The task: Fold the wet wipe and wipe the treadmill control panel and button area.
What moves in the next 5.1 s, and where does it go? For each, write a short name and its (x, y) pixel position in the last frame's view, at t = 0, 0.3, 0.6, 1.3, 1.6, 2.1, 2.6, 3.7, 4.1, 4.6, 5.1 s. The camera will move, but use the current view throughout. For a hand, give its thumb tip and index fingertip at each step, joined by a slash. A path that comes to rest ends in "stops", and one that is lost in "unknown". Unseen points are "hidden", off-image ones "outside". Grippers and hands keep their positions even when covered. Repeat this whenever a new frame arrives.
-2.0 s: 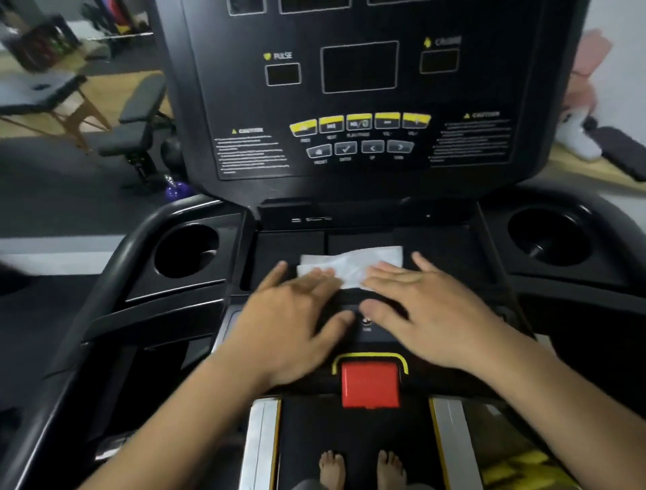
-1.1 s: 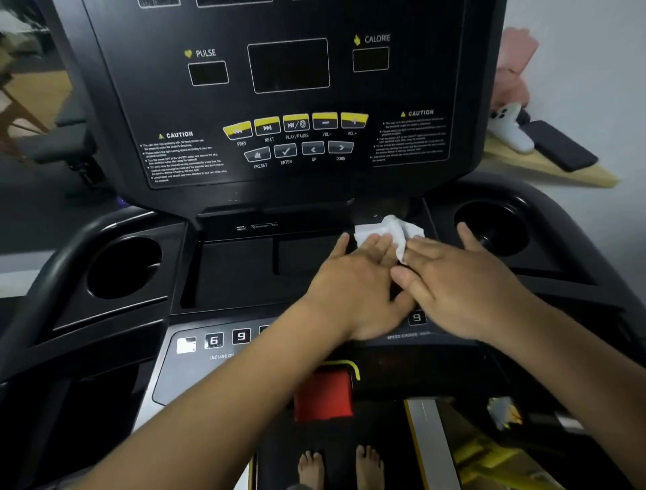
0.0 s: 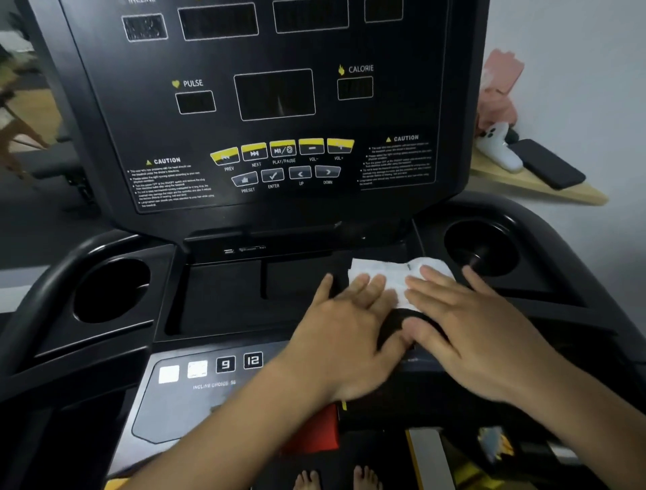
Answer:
white wet wipe: (400, 280) (399, 261) (400, 247) (401, 254) (401, 260) (402, 256) (393, 257) (400, 244) (397, 245) (391, 261) (391, 284)
left hand: (408, 327)/(396, 284) (416, 308)/(410, 272) (413, 282)/(410, 252) (432, 327)/(423, 262) (436, 350)/(427, 275) (429, 340)/(419, 271) (437, 335)/(422, 275) (422, 287)/(412, 257) (423, 290)/(412, 261) (418, 305)/(405, 284) (410, 335)/(409, 298)
right hand: (414, 318)/(397, 282) (410, 290)/(396, 272) (394, 252)/(390, 264) (403, 289)/(402, 250) (405, 312)/(403, 260) (400, 292)/(389, 250) (405, 296)/(399, 250) (401, 258)/(388, 249) (399, 263)/(390, 249) (402, 288)/(391, 272) (395, 338)/(388, 279)

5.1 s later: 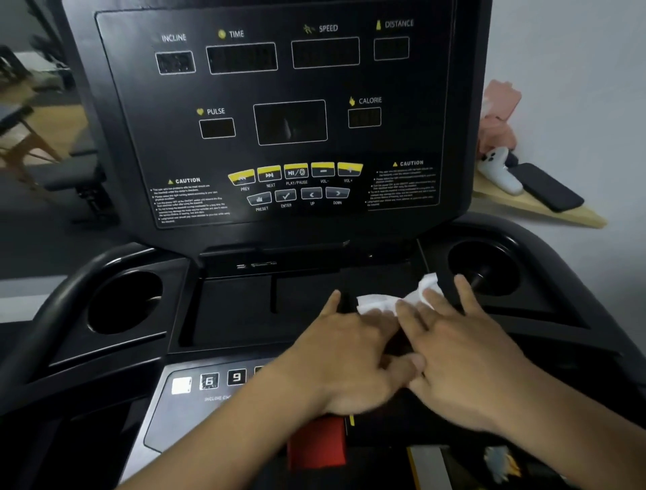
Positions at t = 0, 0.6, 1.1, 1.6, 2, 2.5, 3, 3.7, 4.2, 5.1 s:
white wet wipe: (398, 301) (384, 312) (219, 323) (204, 318) (188, 284) (172, 291) (162, 319) (181, 407) (180, 375) (173, 409)
left hand: (417, 351)/(415, 315) (399, 331)/(386, 309) (203, 349)/(216, 346) (187, 369)/(192, 347) (191, 304)/(198, 293) (180, 287)/(207, 306) (144, 318)/(143, 348) (149, 425)/(164, 423) (146, 387)/(155, 366) (156, 442)/(156, 422)
right hand: (403, 353)/(394, 296) (365, 368)/(358, 312) (178, 411)/(213, 323) (184, 395)/(191, 328) (189, 350)/(184, 285) (169, 366)/(169, 313) (164, 362)/(167, 330) (185, 457)/(203, 405) (156, 442)/(172, 369) outside/(151, 419)

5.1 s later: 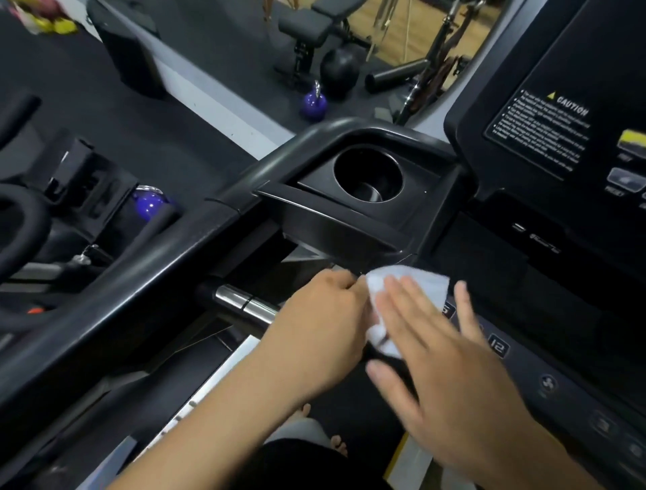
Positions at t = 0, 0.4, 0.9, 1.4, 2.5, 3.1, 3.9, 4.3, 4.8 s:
white wet wipe: (402, 303) (353, 311) (386, 302) (395, 312) (406, 323) (413, 277) (440, 285) (459, 292) (473, 343)
left hand: (369, 314)/(366, 296) (343, 297)/(336, 297) (355, 311)/(362, 311) (384, 364)/(380, 296) (393, 417)/(387, 341) (402, 302)/(411, 275) (421, 304)/(418, 294) (435, 331)/(439, 317) (430, 329)/(457, 318)
right hand: (372, 357)/(378, 294) (345, 352)/(349, 302) (382, 355)/(388, 294) (382, 381)/(396, 319) (399, 387)/(408, 327) (408, 316)/(420, 264) (423, 328)/(439, 288) (450, 330)/(450, 299) (490, 366)/(496, 357)

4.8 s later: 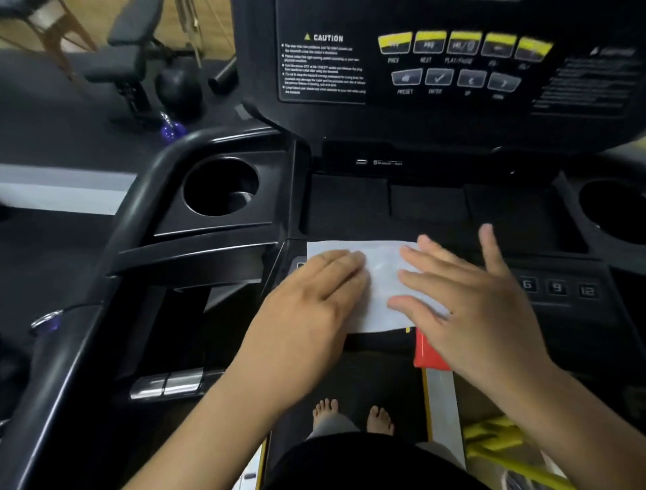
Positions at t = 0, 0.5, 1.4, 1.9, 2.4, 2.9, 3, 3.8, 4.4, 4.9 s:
white wet wipe: (376, 284) (413, 263) (421, 281) (427, 277) (438, 282) (364, 281) (330, 280) (546, 291) (366, 276) (591, 309)
left hand: (337, 295)/(354, 271) (395, 288)/(397, 250) (399, 329)/(401, 267) (412, 317)/(417, 259) (406, 308)/(417, 266) (339, 306)/(349, 271) (307, 307)/(317, 272) (511, 317)/(527, 280) (339, 307)/(357, 273) (560, 328)/(596, 290)
right hand: (394, 295)/(401, 282) (417, 292)/(406, 278) (441, 329)/(435, 286) (439, 303)/(431, 271) (461, 318)/(447, 278) (383, 317)/(372, 285) (351, 316)/(341, 285) (568, 326)/(544, 287) (379, 316)/(365, 278) (615, 346)/(595, 307)

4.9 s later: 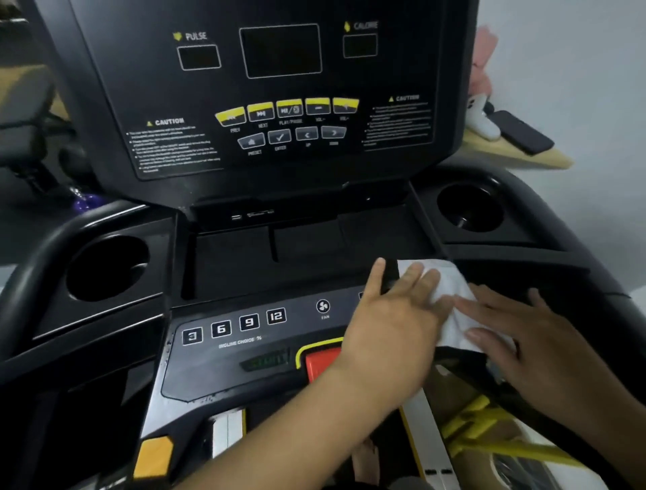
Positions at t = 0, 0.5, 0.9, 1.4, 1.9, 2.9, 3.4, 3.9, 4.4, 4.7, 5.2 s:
white wet wipe: (446, 301) (442, 300) (434, 309) (429, 289) (428, 289) (432, 296) (417, 293) (409, 301) (420, 330) (421, 310) (408, 328)
left hand: (428, 324)/(447, 284) (429, 365)/(428, 308) (427, 337)/(415, 329) (399, 320)/(408, 290) (404, 321)/(423, 280) (441, 351)/(416, 287) (429, 355)/(398, 284) (386, 340)/(391, 297) (413, 406)/(399, 350) (417, 375)/(403, 304) (405, 420)/(384, 342)
right hand: (468, 329)/(449, 299) (455, 322)/(438, 296) (467, 343)/(442, 322) (441, 334)/(418, 312) (442, 336)/(423, 314) (427, 375)/(405, 314) (410, 374)/(387, 306) (421, 396)/(393, 331) (448, 438)/(414, 358) (432, 415)/(414, 328) (436, 431)/(415, 346)

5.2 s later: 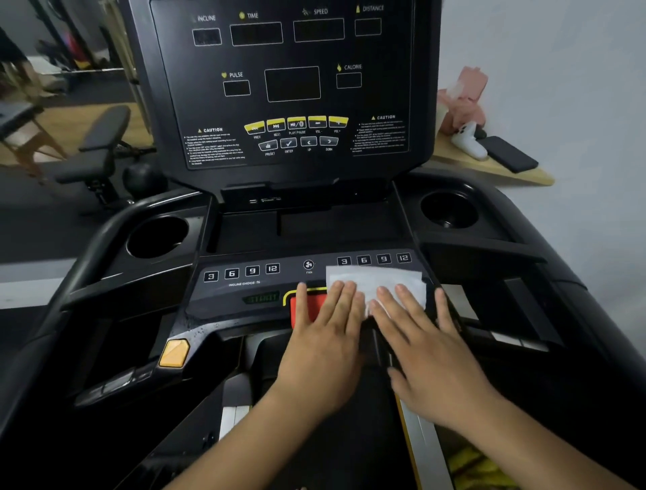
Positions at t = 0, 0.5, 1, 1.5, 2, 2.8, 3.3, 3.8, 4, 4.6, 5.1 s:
white wet wipe: (372, 286) (376, 292) (407, 280) (416, 271) (412, 262) (401, 259) (376, 265) (357, 292) (352, 265) (323, 286) (300, 287)
left hand: (359, 347)/(354, 296) (361, 357)/(352, 302) (397, 336)/(397, 274) (419, 336)/(433, 281) (423, 335)/(440, 277) (402, 327)/(415, 271) (364, 318)/(369, 280) (338, 331)/(340, 300) (341, 329)/(347, 290) (309, 318)/(310, 285) (286, 330)/(283, 299)
right hand: (393, 376)/(379, 302) (406, 379)/(385, 310) (410, 347)/(416, 283) (419, 288)/(421, 251) (409, 273)/(416, 247) (397, 267)/(401, 242) (366, 290)/(374, 254) (346, 339)/(354, 292) (341, 277)/(354, 243) (306, 332)/(321, 281) (294, 309)/(301, 268)

